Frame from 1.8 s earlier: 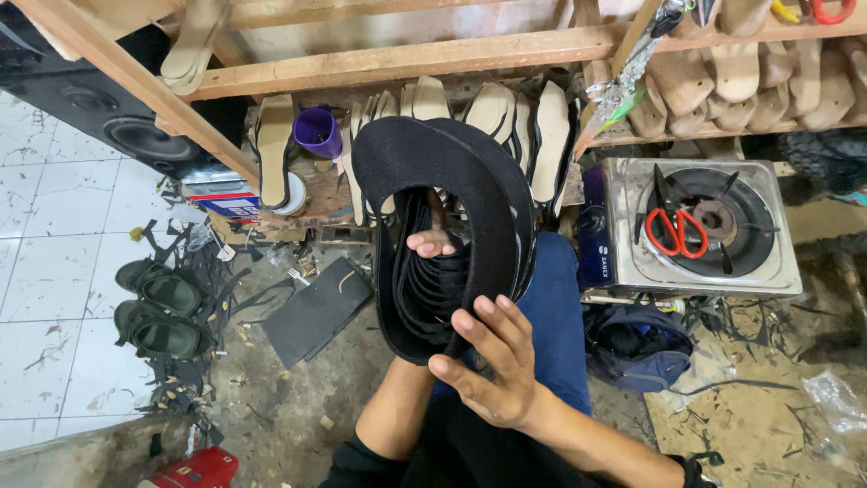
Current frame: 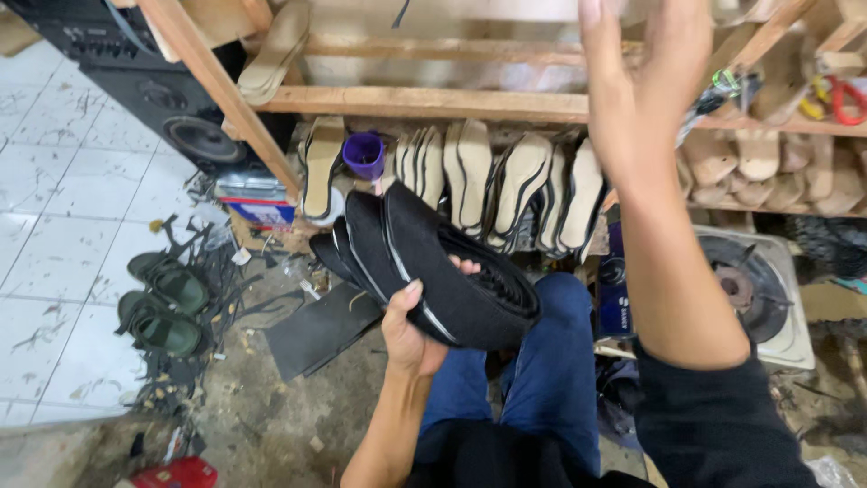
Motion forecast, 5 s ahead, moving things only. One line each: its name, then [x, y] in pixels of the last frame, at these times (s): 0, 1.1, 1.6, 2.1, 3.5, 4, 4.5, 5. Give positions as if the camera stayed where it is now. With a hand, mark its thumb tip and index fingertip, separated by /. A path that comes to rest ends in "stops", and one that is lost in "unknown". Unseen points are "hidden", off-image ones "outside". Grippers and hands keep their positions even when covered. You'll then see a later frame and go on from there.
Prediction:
stack of black shoe uppers: [427, 271] [397, 247] [455, 270] [443, 263] [464, 268] [443, 259] [431, 254] [464, 242]
black shoe upper: hidden [501, 248] outside hidden hidden hidden hidden hidden
left hand: [414, 288]/[452, 259] [429, 269]/[452, 243] [426, 284]/[461, 259] [421, 271]/[455, 248] [418, 267]/[433, 269] [408, 274]/[442, 268] [410, 268]/[445, 252] [422, 250]/[465, 242]

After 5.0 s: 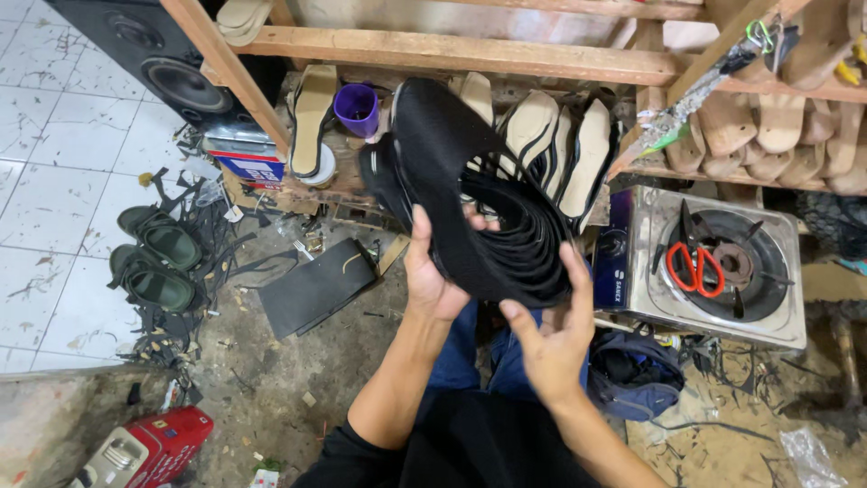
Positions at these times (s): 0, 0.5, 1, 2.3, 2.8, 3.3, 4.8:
stack of black shoe uppers: [461, 203] [450, 224] [447, 221] [431, 231] [423, 220] [455, 201] [409, 220]
left hand: [416, 211]/[462, 205] [437, 223]/[434, 206] [429, 239]/[403, 254] [411, 232]/[461, 227] [409, 223]/[447, 203] [446, 219]/[484, 196] [388, 227]/[432, 205]
right hand: [506, 297]/[567, 238] [455, 340]/[469, 332] [446, 344]/[440, 347] unknown

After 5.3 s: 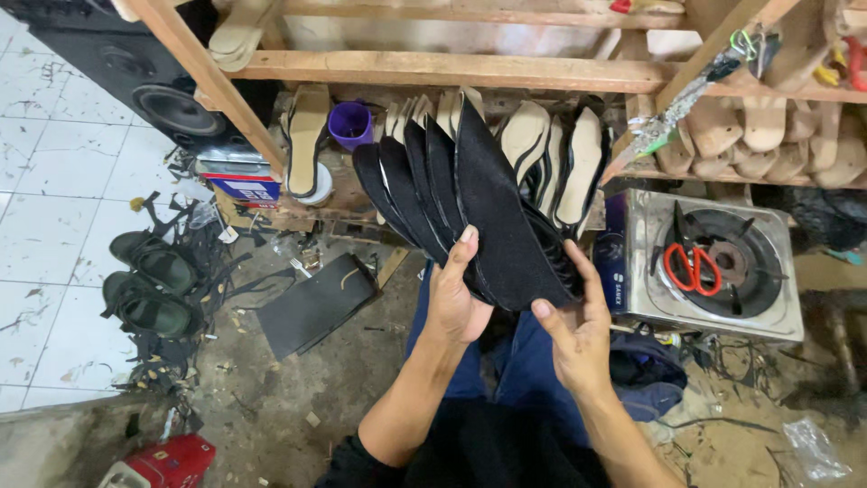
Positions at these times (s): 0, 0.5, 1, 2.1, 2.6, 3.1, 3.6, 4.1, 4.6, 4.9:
stack of black shoe uppers: [467, 214] [491, 226] [514, 229] [474, 231] [466, 245] [443, 243] [484, 208] [486, 216] [478, 214] [471, 228]
black shoe upper: [508, 224] [537, 235] [541, 217] [534, 238] hidden hidden hidden hidden hidden hidden
black shoe upper: hidden hidden hidden hidden hidden hidden [517, 215] [515, 222] [518, 227] [532, 231]
left hand: [468, 236]/[485, 210] [476, 239]/[512, 221] [481, 249]/[507, 236] [445, 241]/[477, 228] [437, 244]/[471, 244] [418, 242]/[459, 230] [454, 229]/[496, 208] [463, 237]/[476, 215] [464, 236]/[473, 218] [481, 249]/[483, 224]
right hand: [535, 303]/[569, 242] [557, 318]/[585, 269] [545, 342]/[639, 300] [576, 313]/[617, 300] unknown

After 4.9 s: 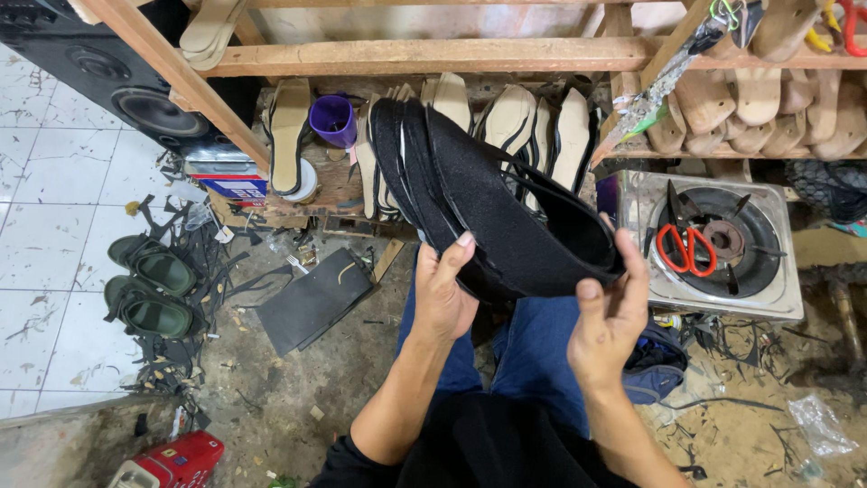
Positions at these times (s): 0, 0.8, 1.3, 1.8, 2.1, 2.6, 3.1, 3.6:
stack of black shoe uppers: [454, 217] [446, 241] [470, 234] [461, 228] [463, 211] [460, 216] [472, 216] [463, 211]
black shoe upper: [515, 217] [535, 219] outside hidden hidden hidden hidden hidden
black shoe upper: hidden hidden hidden hidden [488, 203] [528, 202] [471, 223] [459, 197]
left hand: [465, 238]/[466, 213] [493, 256]/[477, 215] [468, 260]/[448, 214] [466, 250]/[450, 206] [472, 235]/[456, 194] [450, 219]/[484, 198] [451, 236]/[483, 232] [462, 219]/[492, 208]
right hand: [584, 275]/[620, 235] [646, 233]/[657, 198] outside unknown

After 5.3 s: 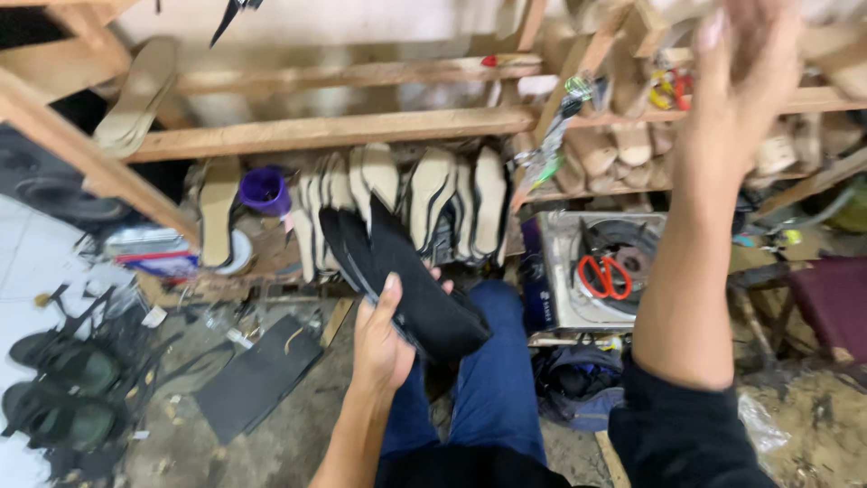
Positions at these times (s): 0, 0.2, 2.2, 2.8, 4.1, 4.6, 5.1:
stack of black shoe uppers: [404, 278] [392, 257] [373, 281] [405, 257] [386, 260] [398, 300] [372, 298]
black shoe upper: hidden hidden [383, 278] [426, 254] [427, 228] [376, 33] hidden
left hand: [391, 275]/[412, 256] [379, 261]/[411, 236] [352, 283]/[381, 259] [364, 265]/[402, 236] [344, 273]/[386, 248] [346, 295]/[389, 277] [321, 301]/[365, 279]
right hand: [727, 1]/outside [514, 282]/[520, 232] outside [476, 317]/[471, 275] [477, 333]/[532, 312] [388, 88]/[471, 47] [261, 25]/outside

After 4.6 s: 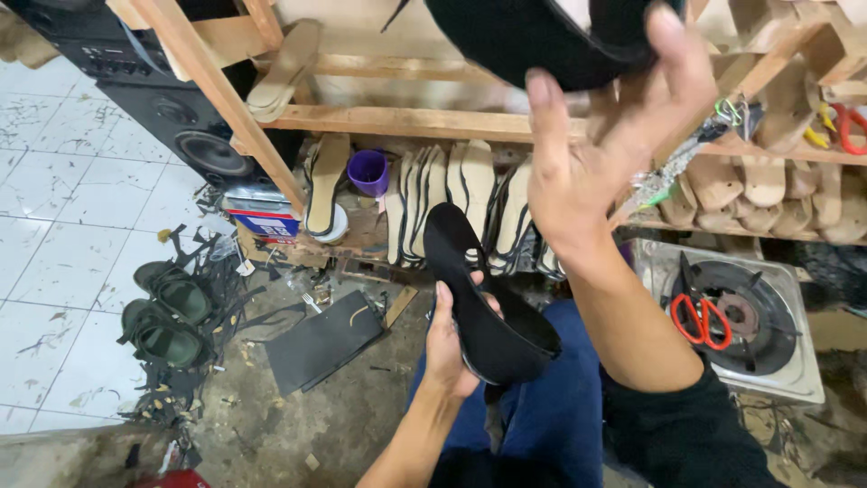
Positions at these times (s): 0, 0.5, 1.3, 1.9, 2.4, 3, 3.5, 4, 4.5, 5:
stack of black shoe uppers: [485, 301] [461, 294] [510, 256] [509, 250] [508, 251] [510, 249] [515, 247] stops
left hand: [437, 286]/[479, 277] [415, 287]/[458, 274] [532, 315]/[520, 266] [532, 315]/[517, 260] [534, 313]/[517, 261] [535, 313]/[522, 263] [540, 316]/[533, 276] stops
right hand: [543, 93]/[651, 61] [431, 22]/outside [561, 325]/[557, 298] [561, 326]/[560, 290] [562, 326]/[559, 291] [564, 327]/[561, 292] [569, 328]/[566, 294] stops

